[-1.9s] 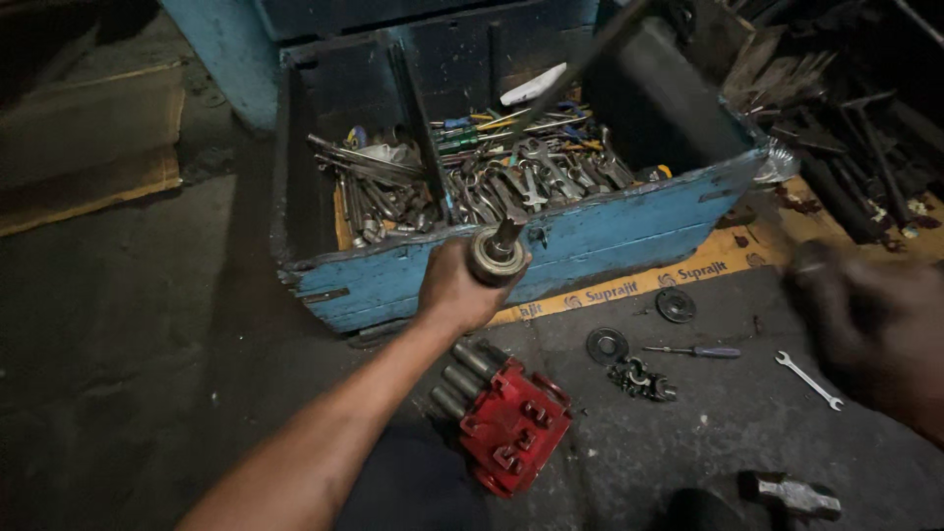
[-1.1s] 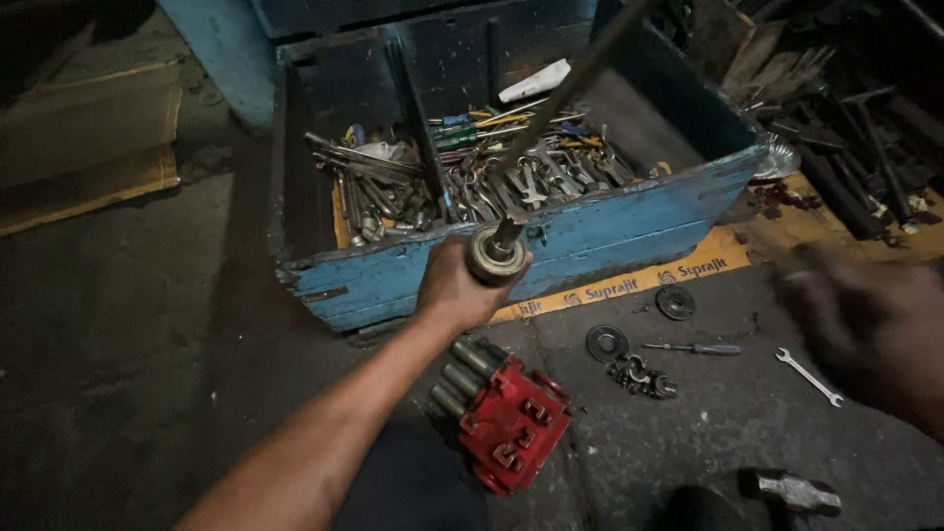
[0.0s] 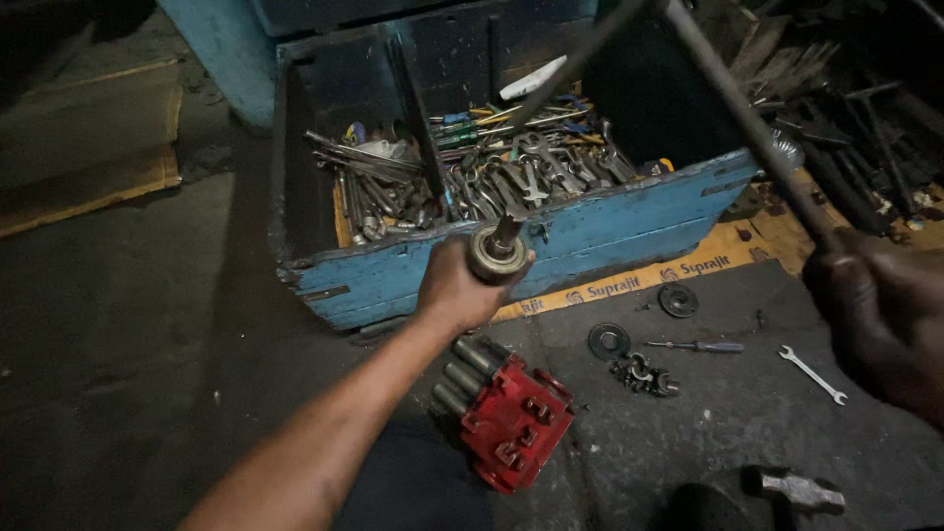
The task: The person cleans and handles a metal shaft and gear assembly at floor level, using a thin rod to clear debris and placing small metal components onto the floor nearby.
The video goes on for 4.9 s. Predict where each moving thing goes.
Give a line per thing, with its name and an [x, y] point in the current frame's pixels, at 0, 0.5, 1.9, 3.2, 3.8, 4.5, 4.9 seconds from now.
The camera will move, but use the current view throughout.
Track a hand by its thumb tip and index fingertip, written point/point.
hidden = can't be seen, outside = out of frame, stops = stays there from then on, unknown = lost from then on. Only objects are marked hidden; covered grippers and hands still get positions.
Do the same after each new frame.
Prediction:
metal shaft assembly with bearing: [497, 252] [500, 258] [475, 247] [476, 252] [538, 280] [631, 320] [615, 337]
T-handle socket wrench: [752, 128] [642, 232] [655, 223] [653, 239] [694, 164] [905, 319] [715, 410]
left hand: [534, 263]/[514, 257] [533, 267]/[514, 259] [518, 250]/[501, 238] [517, 251]/[500, 243] [573, 282]/[550, 278] [640, 324]/[631, 310] [625, 338]/[616, 329]
right hand: [820, 268]/[791, 290] [771, 288]/[772, 295] [776, 309]/[779, 321] [772, 319]/[764, 308] [793, 263]/[795, 299] outside outside

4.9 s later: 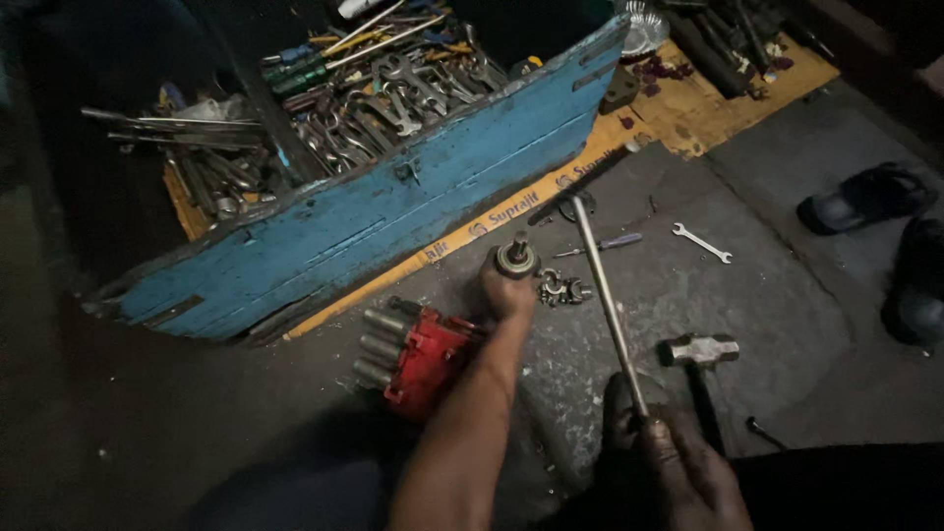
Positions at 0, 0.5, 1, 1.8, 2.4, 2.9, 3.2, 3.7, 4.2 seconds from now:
metal shaft assembly with bearing: [516, 260] [508, 277] [503, 277] [505, 276] [510, 274] stops
T-handle socket wrench: [609, 307] [569, 323] [554, 328] [611, 308] [556, 346] [522, 359] [569, 324] [556, 336] [554, 315]
left hand: [526, 258]/[515, 251] [520, 273]/[514, 268] stops
right hand: [664, 432]/[661, 411] [612, 408]/[599, 400] [607, 412]/[606, 388] [640, 417]/[632, 410] [607, 436]/[607, 414] [590, 433]/[591, 429] [623, 413]/[615, 392] [607, 407]/[602, 397] [615, 410]/[612, 403]

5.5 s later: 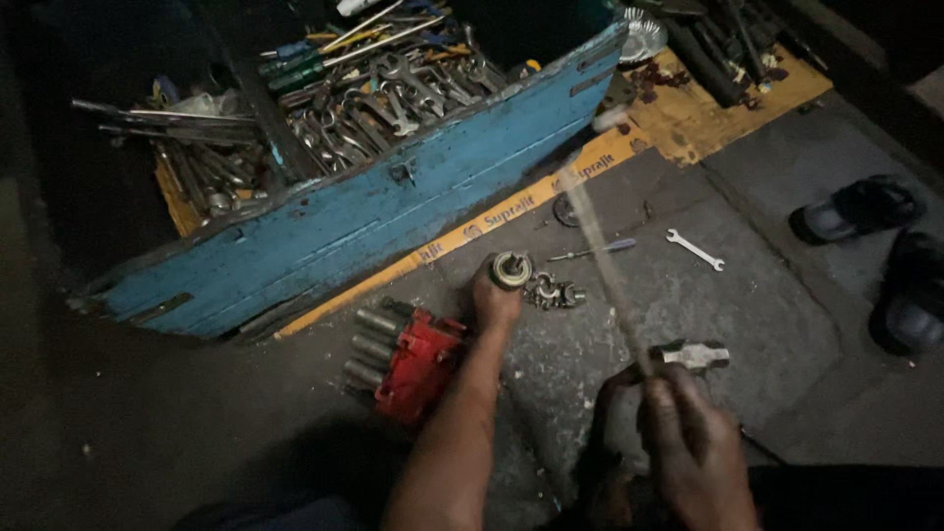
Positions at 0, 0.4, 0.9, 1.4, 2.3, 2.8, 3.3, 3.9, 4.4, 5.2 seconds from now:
metal shaft assembly with bearing: [510, 270] [509, 266] [501, 260] [493, 244] [509, 260] [505, 262] [483, 255] [498, 264] [500, 262] [487, 247]
T-handle socket wrench: [608, 273] [599, 269] [627, 274] [612, 275] [605, 278] [639, 272] [635, 272] [569, 313] [559, 305] [586, 188]
left hand: [519, 264]/[513, 255] [520, 266]/[509, 254] [510, 261]/[497, 252] [508, 254]/[482, 244] [521, 271]/[495, 265] [520, 269]/[492, 263] [503, 266]/[481, 268] [510, 274]/[489, 268] [508, 280]/[493, 266] [506, 257]/[490, 253]
right hand: [649, 396]/[642, 380] [644, 382]/[636, 374] [649, 398]/[636, 386] [645, 395]/[632, 380] [650, 394]/[640, 378] [660, 404]/[648, 393] [653, 399]/[639, 394] [623, 391]/[621, 383] [616, 380]/[607, 380] [614, 310]/[598, 329]

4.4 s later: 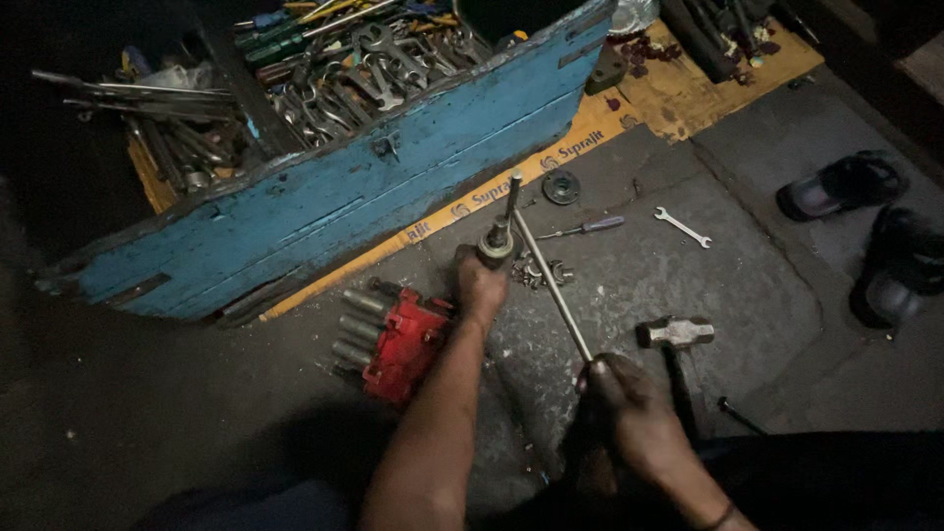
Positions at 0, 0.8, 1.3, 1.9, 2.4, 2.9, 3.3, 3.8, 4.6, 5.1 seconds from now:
metal shaft assembly with bearing: [494, 246] [481, 231] [482, 224] [484, 224] [485, 230] [485, 232] [486, 234] [487, 229] [500, 229] [478, 226]
T-handle socket wrench: [553, 288] [580, 166] [579, 120] [573, 152] [550, 194] [551, 193] [543, 199] [552, 175] [536, 206] [552, 199]
left hand: [503, 264]/[487, 251] [500, 241]/[484, 237] [491, 244]/[472, 232] [501, 235]/[480, 230] [507, 246]/[488, 227] [507, 248]/[484, 223] [503, 246]/[491, 225] [501, 245]/[474, 227] [498, 242]/[490, 231] [492, 239]/[476, 218]
right hand: [611, 362]/[602, 362] [608, 290]/[592, 310] [652, 178]/[651, 187] [635, 192]/[631, 195] [624, 208]/[621, 208] [623, 216]/[619, 206] [614, 215]/[610, 205] [624, 210]/[622, 201] [609, 224]/[606, 218] [612, 221]/[607, 210]

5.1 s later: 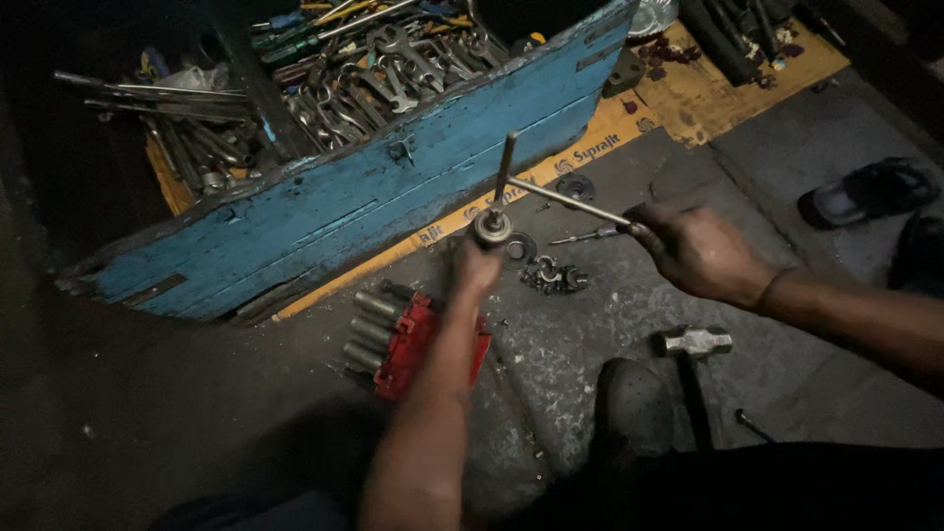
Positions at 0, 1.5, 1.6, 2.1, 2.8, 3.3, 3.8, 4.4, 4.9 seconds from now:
T-handle socket wrench: [571, 204] [566, 139] [583, 132] [589, 158] [549, 199] [560, 207] [563, 202] [597, 131] [599, 127]
left hand: [505, 242]/[488, 220] [503, 250]/[489, 225] [504, 251]/[490, 226] [508, 255]/[507, 226] [505, 247]/[492, 230] [515, 248]/[499, 230] [513, 238]/[499, 234] [517, 241]/[503, 227] [518, 238]/[502, 220]
right hand: [633, 227]/[627, 216] [636, 196]/[625, 189] [637, 184]/[627, 182] [652, 193]/[641, 196] [618, 225]/[612, 219] [626, 236]/[623, 231] [627, 233]/[622, 227] [652, 193]/[644, 187] [655, 186]/[641, 191]

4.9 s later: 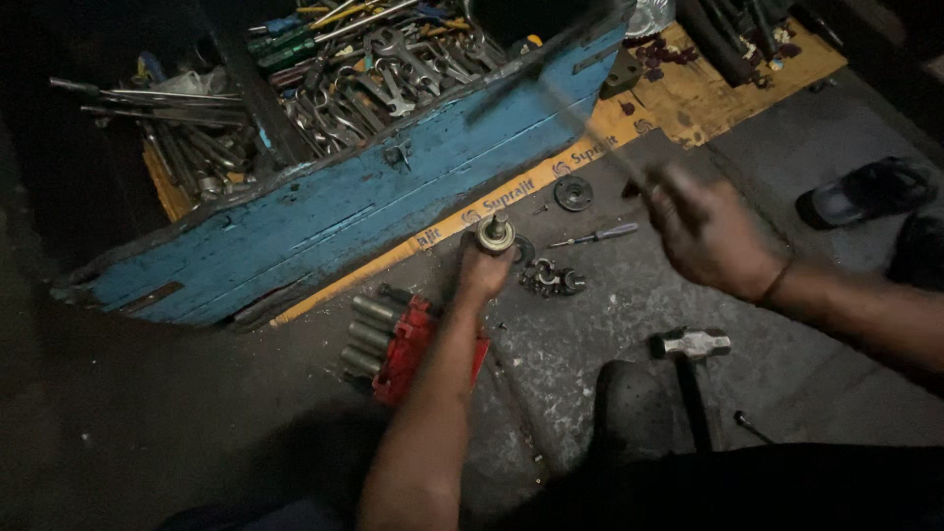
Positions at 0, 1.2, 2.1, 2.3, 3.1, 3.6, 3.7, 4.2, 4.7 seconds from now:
metal shaft assembly with bearing: [494, 236] [523, 256] [483, 226] [487, 227] [518, 238] [478, 233] stops
T-handle socket wrench: [593, 133] [575, 189] [561, 174] [540, 205] [543, 153] [553, 187] [554, 149] [550, 135] [545, 145]
left hand: [513, 242]/[498, 224] [541, 266]/[527, 245] [507, 249]/[493, 238] [507, 250]/[497, 242] [524, 255]/[508, 234] [502, 242]/[487, 230] stops
right hand: [648, 191]/[635, 196] [647, 221]/[635, 222] [622, 220]/[617, 219] [608, 228]/[606, 226] [619, 207]/[607, 208] [620, 223]/[610, 220] [625, 204]/[613, 205] [617, 196]/[606, 197] [615, 197]/[603, 199]

